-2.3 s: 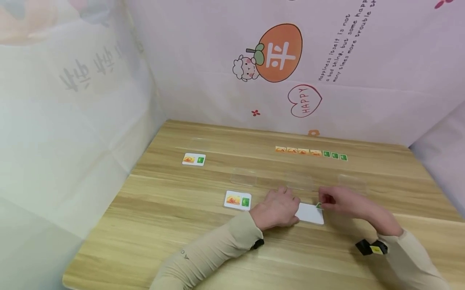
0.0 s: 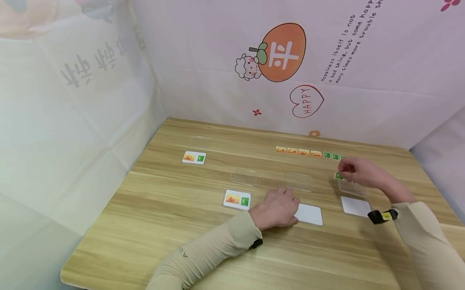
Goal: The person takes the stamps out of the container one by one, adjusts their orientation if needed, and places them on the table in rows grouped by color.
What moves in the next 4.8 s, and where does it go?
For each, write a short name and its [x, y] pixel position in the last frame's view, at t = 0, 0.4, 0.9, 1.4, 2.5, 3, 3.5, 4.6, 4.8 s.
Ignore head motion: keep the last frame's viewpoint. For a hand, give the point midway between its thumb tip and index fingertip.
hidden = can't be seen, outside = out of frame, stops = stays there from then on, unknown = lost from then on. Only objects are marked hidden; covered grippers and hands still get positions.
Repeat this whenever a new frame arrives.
green stamp: [339, 176] [341, 173] [343, 170] [348, 166] [352, 163] [353, 162] [354, 162] [351, 160] [351, 159]
right hand: [345, 175] [346, 171] [348, 167] [351, 164] [356, 161] stops

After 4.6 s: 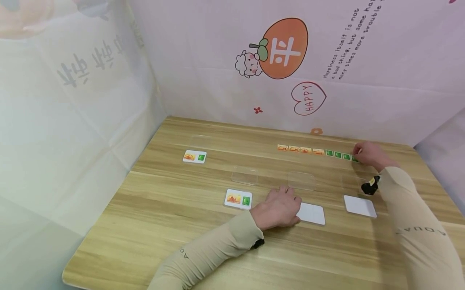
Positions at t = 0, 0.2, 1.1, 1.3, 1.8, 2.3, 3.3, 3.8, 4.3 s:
left hand: [301, 213] [301, 213] [301, 213] [301, 212] [302, 211] [300, 205] [278, 191] [262, 185] [245, 175]
right hand: [360, 156] [360, 156] [361, 156] [362, 156] [363, 155] [361, 149] [333, 148] [321, 151] [310, 156]

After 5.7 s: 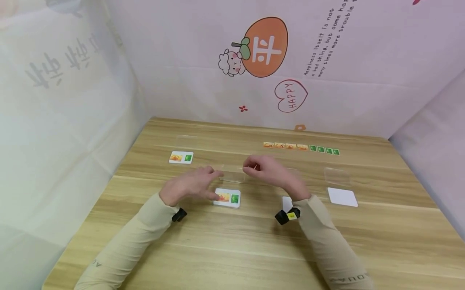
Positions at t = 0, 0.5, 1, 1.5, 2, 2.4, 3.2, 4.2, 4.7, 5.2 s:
orange stamp: [224, 197] [224, 197] [224, 197] [222, 197] [222, 196] [222, 197] [222, 198] [224, 190] [226, 186] [226, 184]
left hand: [226, 187] [225, 195] stops
right hand: [248, 171] [236, 183] [232, 192] [231, 197] [231, 198] [231, 197] [230, 196] [234, 190] [236, 186] [237, 184]

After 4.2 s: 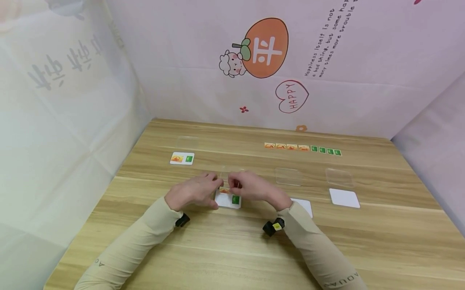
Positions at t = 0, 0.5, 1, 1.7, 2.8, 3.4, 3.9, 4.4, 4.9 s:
orange stamp: [225, 191] [226, 187] [227, 185] [233, 178] [242, 175] [244, 166] [246, 161] [248, 158] [249, 154]
right hand: [235, 191] [237, 187] [238, 185] [243, 179] [250, 174] [252, 164] [254, 159] [256, 156] [257, 152]

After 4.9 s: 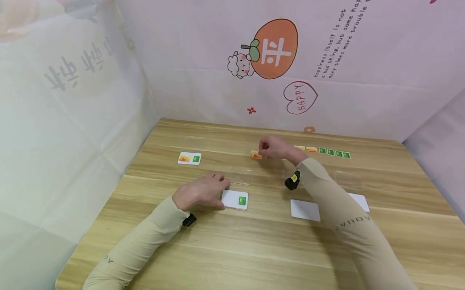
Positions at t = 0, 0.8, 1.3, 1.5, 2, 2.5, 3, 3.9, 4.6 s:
orange stamp: [256, 155] [259, 149] [260, 147] [261, 146] stops
right hand: [265, 153] [267, 147] [269, 145] [270, 145] [273, 143] [273, 144] [273, 144] [273, 142] [276, 142]

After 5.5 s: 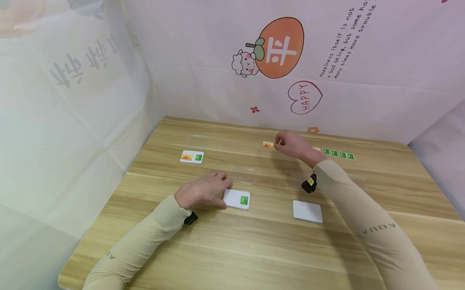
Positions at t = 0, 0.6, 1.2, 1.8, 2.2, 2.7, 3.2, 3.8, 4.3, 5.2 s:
right hand: [280, 146] [277, 151] [270, 156] [263, 160] [261, 165] [258, 171] [256, 179] [252, 187] [251, 192] [250, 201]

